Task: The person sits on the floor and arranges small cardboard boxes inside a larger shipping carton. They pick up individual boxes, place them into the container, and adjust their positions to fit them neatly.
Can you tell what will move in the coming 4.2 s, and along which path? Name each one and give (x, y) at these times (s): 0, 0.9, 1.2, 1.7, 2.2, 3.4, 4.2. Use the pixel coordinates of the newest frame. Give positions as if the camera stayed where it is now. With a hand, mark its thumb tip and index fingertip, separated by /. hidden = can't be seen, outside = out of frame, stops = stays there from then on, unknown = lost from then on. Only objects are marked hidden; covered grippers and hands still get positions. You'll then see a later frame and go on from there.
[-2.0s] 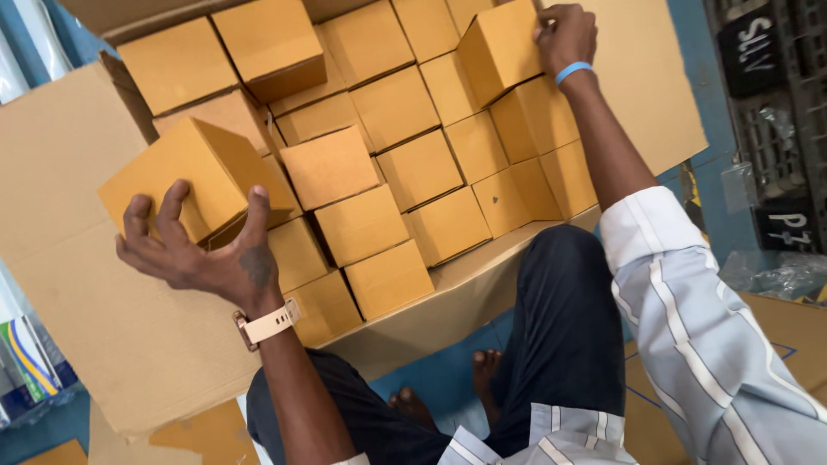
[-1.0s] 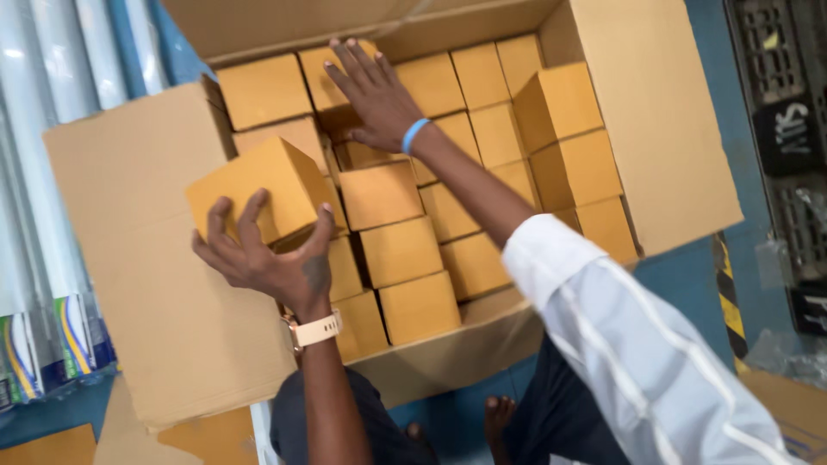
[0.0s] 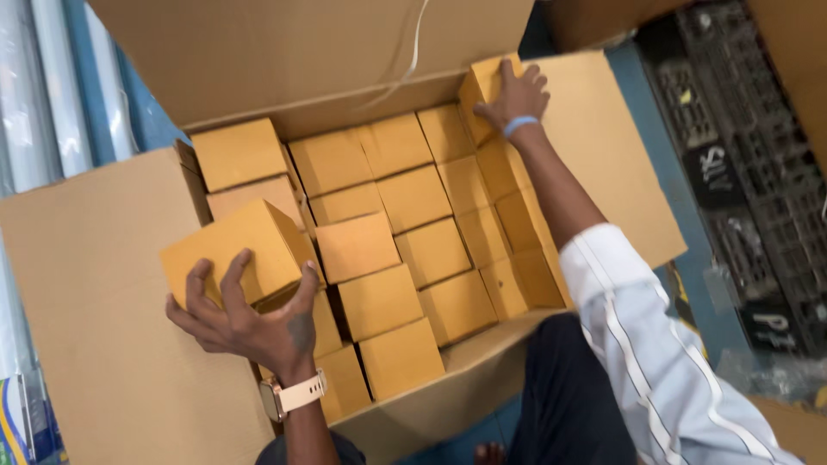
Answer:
larger orange cardboard box: (240, 256) (244, 253) (235, 251) (231, 256) (235, 257) (194, 269) (168, 287)
small orange cardboard box: (491, 90) (503, 104) stops
small pinkish-orange cardboard box: (357, 247) (350, 244) (424, 219) (509, 297) (530, 286) stops
small orange cardboard box: (380, 301) (380, 301) (380, 301) (380, 301) (369, 285) (500, 231) (500, 231)
small orange cardboard box: (402, 359) (402, 359) (402, 359) (402, 359) (402, 359) (398, 282) (482, 170)
left hand: (306, 270)/(256, 265) (291, 278)/(252, 270) (291, 278)/(248, 262) (299, 275)/(244, 262) (304, 273)/(253, 257) (206, 280)/(151, 291) (175, 314)/(129, 327)
right hand: (479, 111)/(508, 60) (337, 286)/(325, 219) (405, 238)/(435, 165) (495, 303)/(523, 264) (369, 321)/(343, 259) (400, 322)/(384, 243) (303, 238)/(303, 185)

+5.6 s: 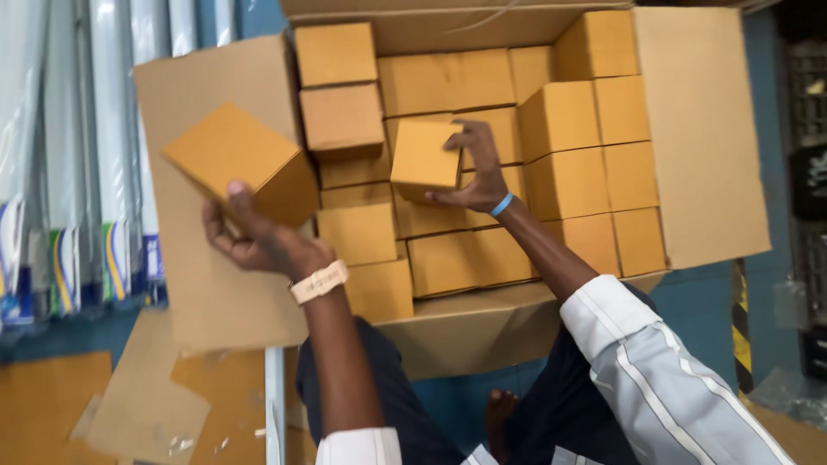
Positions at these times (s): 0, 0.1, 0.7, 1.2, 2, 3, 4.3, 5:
larger orange cardboard box: (240, 165) (244, 164) (249, 157) (255, 156) (251, 156) (374, 168) (211, 178) (217, 164)
small orange cardboard box: (426, 159) (474, 91) (542, 43) (551, 48) stops
small pale pinkish cardboard box: (342, 120) (342, 120) (342, 120) (342, 112) (529, 251) hidden (619, 177) (619, 177)
left hand: (235, 187)/(209, 198) (239, 184)/(212, 196) (248, 178)/(218, 191) (257, 171)/(222, 185) (253, 177)/(221, 186) (384, 182)/(349, 186) (196, 240)/(187, 196) (196, 231)/(195, 195)
right hand: (427, 186)/(449, 139) (461, 134)/(506, 89) (518, 55)/outside (360, 141)/(367, 84) (510, 266)/(533, 206) (484, 219)/(520, 189) (457, 124)/(474, 83) (502, 191)/(473, 153)

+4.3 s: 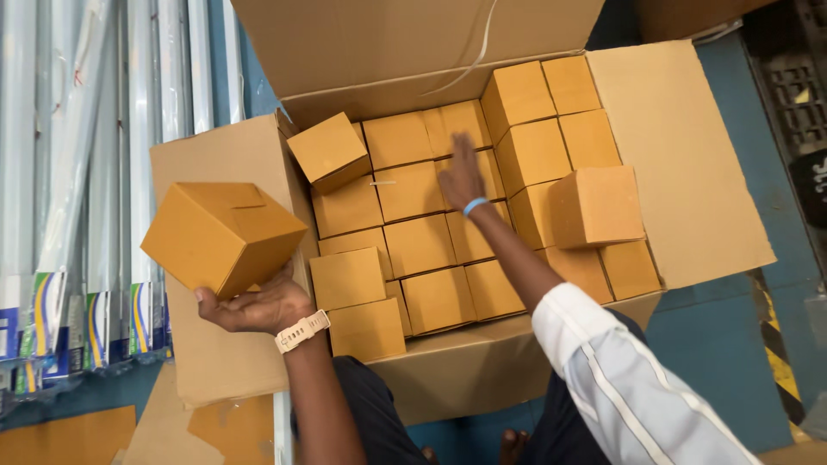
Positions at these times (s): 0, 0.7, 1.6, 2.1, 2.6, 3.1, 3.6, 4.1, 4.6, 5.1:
larger orange cardboard box: (222, 238) (228, 225) (229, 231) (231, 222) (232, 224) (227, 227) (327, 202) (280, 200) (299, 195) (288, 199)
small orange cardboard box: (328, 152) (328, 152) (328, 152) (328, 152) (328, 152) (328, 152) (328, 152) (327, 149) (471, 107) (475, 104)
left hand: (207, 290)/(205, 254) (210, 282)/(212, 253) (204, 286)/(212, 255) (211, 278)/(223, 252) (210, 279)/(218, 255) (205, 279)/(210, 253) (370, 231)/(326, 206) (266, 235)/(251, 229) (278, 229)/(266, 222) (266, 234)/(260, 225)
right hand: (446, 169)/(457, 133) (494, 227)/(463, 194) (420, 223)/(407, 215) (394, 150)/(375, 108) (407, 223)/(385, 205) (421, 285)/(400, 280) (406, 203)/(400, 182) (362, 171)/(322, 112) (454, 133)/(495, 102) (549, 178)/(607, 122)

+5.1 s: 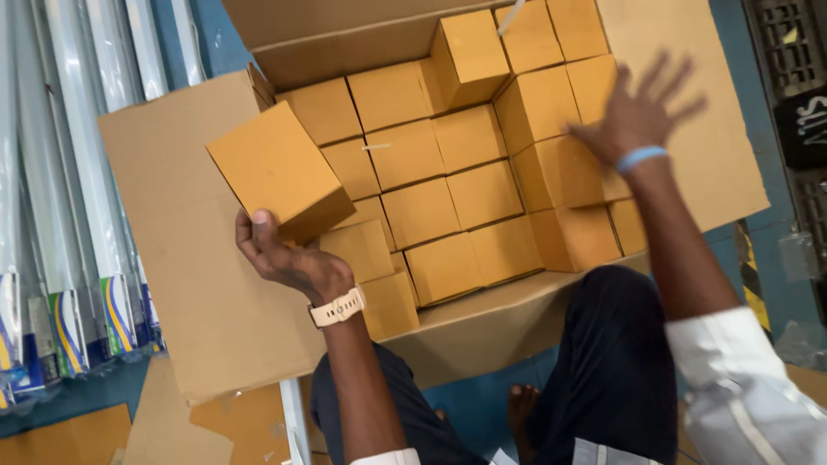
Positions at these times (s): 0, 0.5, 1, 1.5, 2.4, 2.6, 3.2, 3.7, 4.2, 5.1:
larger orange cardboard box: (279, 172) (273, 186) (284, 170) (308, 156) (299, 95) stops
small pale pinkish cardboard box: (602, 161) (487, 118) stops
small orange cardboard box: (357, 251) (357, 251) (357, 251) (357, 251) (357, 251) (360, 247) (451, 216) (513, 178) stops
small orange cardboard box: (388, 306) (388, 306) (388, 306) (388, 306) (388, 306) (388, 306) (388, 306) (388, 306) (395, 287) (546, 247)
left hand: (261, 216)/(248, 205) (254, 221)/(237, 212) (270, 208)/(249, 200) (303, 189)/(269, 180) (364, 183)/(355, 142) (393, 283)/(368, 201) (470, 193)/(418, 173) (482, 217)/(459, 179) (409, 320)/(394, 236) (559, 276)/(529, 221)
right hand: (556, 132)/(619, 67) (456, 108)/(503, 60) outside (660, 169)/(715, 136) (607, 233)/(648, 186) (605, 231)/(646, 185) (598, 231)/(642, 189) (598, 233)/(641, 190) (605, 230)/(648, 186) (591, 236)/(635, 212)

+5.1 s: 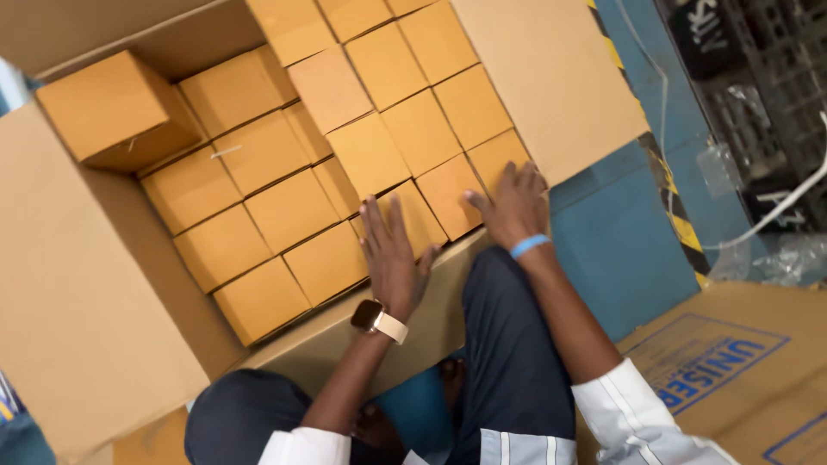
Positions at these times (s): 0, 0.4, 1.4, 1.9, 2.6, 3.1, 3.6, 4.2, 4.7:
small pinkish-orange cardboard box: (452, 195) (448, 194) (392, 210) (376, 221) (426, 214) (453, 196) stops
small orange cardboard box: (406, 220) (404, 220) (381, 212) (364, 226) (379, 236) (407, 225) stops
small orange cardboard box: (501, 163) (496, 159) (425, 206) (409, 214) (483, 183) (512, 164) (479, 180) stops
left hand: (433, 246)/(382, 197) (440, 243)/(371, 205) (404, 245)/(397, 235) (429, 245)/(440, 235) (351, 217)/(323, 229) (398, 218)/(356, 206) (397, 206)/(345, 183) (399, 211)/(344, 180) (396, 213)/(343, 178)
right hand: (467, 197)/(512, 162) (459, 167)/(519, 150) (347, 289)/(366, 261) (315, 326)/(326, 297) (471, 205)/(502, 165) (463, 234)/(464, 168) (418, 161)/(424, 114) (375, 54)/(395, 24) (392, 25)/(397, 11)

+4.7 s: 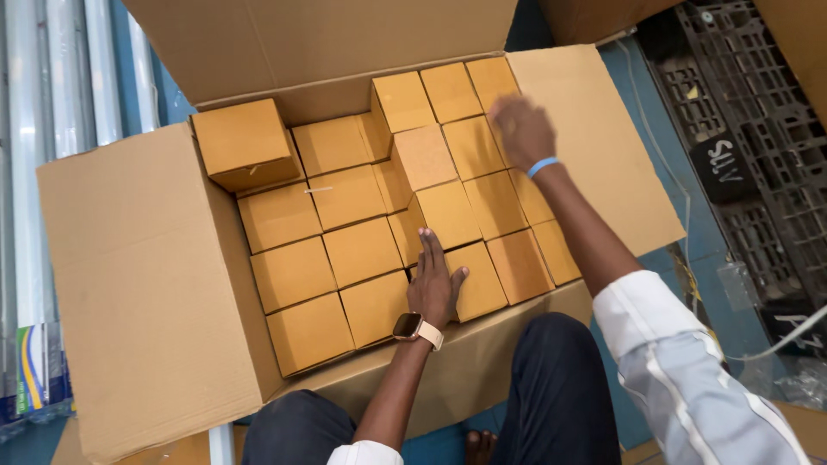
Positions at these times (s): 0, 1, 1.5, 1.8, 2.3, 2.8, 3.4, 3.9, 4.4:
left hand: (467, 269)/(426, 230) (468, 270)/(426, 230) (469, 271)/(426, 230) (468, 268)/(425, 229) (429, 253)/(414, 238) (436, 273)/(437, 263) (436, 266)/(437, 259) (438, 256)/(428, 241) (452, 259)/(426, 238)
right hand: (492, 117)/(494, 108) (462, 142)/(465, 118) (508, 161)/(519, 173) (523, 201)/(526, 212) (544, 252)/(556, 261) (505, 277)/(506, 255) (475, 299)/(464, 282) (454, 246)/(452, 226) (408, 166)/(408, 131)

